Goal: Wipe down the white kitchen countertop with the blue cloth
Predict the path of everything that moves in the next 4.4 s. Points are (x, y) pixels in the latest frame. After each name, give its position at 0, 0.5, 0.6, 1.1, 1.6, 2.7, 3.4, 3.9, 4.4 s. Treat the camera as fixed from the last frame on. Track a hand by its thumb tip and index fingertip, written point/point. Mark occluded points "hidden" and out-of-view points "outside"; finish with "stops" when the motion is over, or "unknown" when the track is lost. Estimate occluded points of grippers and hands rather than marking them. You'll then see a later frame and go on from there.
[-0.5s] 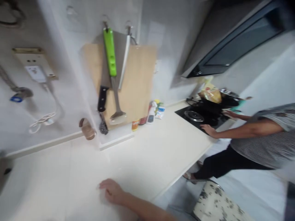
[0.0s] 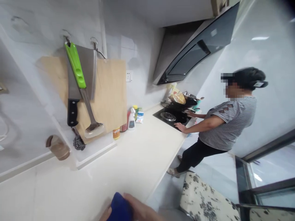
blue cloth: (120, 207) (116, 203) (117, 190) (132, 184) (140, 178) (140, 177) (137, 165) (138, 142) (135, 140)
right hand: (123, 195)/(119, 206) (122, 195)/(118, 195) (127, 185)/(121, 184) (140, 182)/(136, 174) (132, 186)/(129, 176) (139, 183)/(135, 173) (136, 167)/(134, 158) (135, 143)/(136, 138) (131, 128)/(134, 124)

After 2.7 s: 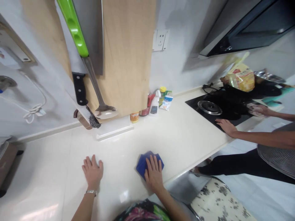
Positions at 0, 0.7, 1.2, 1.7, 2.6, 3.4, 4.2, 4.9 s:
blue cloth: (149, 165) (149, 152) (156, 128) (153, 126) (153, 126) (153, 117) (154, 122) (150, 121)
white spray bottle: (155, 104) (155, 104) (155, 104) (155, 104) (172, 107) stops
right hand: (147, 170)/(145, 160) (148, 154)/(148, 145) (153, 130)/(155, 124) (152, 112)/(156, 108) (162, 121)/(167, 116) (151, 122)/(150, 117) (153, 127)/(152, 122) (149, 125)/(148, 122)

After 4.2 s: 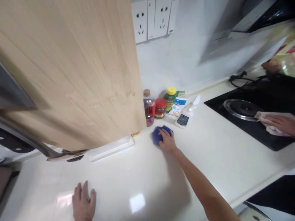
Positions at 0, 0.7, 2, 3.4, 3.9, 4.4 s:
blue cloth: (162, 134) (156, 133) (162, 191) (171, 200) (192, 172) (194, 176)
left hand: (91, 191)/(86, 183) (91, 192)/(86, 184) outside unknown
right hand: (161, 142)/(158, 136) (155, 140)/(153, 135) (154, 197)/(160, 183) (171, 215)/(167, 196) (189, 179)/(190, 168) (182, 130)/(194, 124)

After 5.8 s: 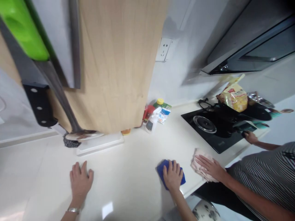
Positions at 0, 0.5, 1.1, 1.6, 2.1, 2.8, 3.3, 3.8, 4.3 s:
blue cloth: (171, 174) (133, 184) (127, 197) (107, 193) (100, 195) (109, 181) (112, 201) (118, 191) (96, 199)
left hand: (89, 172)/(85, 163) (104, 181)/(104, 172) (117, 204)/(119, 196) (70, 209)/(80, 208) (46, 220)/(59, 207) outside outside outside (105, 211)/(103, 192)
right hand: (165, 169)/(169, 162) (142, 176)/(143, 167) (134, 192)/(135, 191) (125, 191)/(126, 190) (116, 187)/(123, 184) (105, 189)/(113, 176) (105, 207)/(108, 198) (113, 194)/(118, 179) (122, 205)/(128, 190)

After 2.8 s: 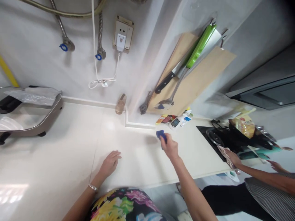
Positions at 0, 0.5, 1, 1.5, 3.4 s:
blue cloth: (161, 136) (151, 155) (152, 153) (136, 153) (113, 137)
left hand: (115, 159)/(121, 159) (115, 159)/(121, 158) (116, 158)/(121, 158) (144, 161)/(142, 151) (116, 141)/(119, 133)
right hand: (160, 138)/(162, 136) (148, 156)/(148, 153) (150, 153)/(152, 147) (157, 160)/(158, 155) (160, 168)/(164, 162)

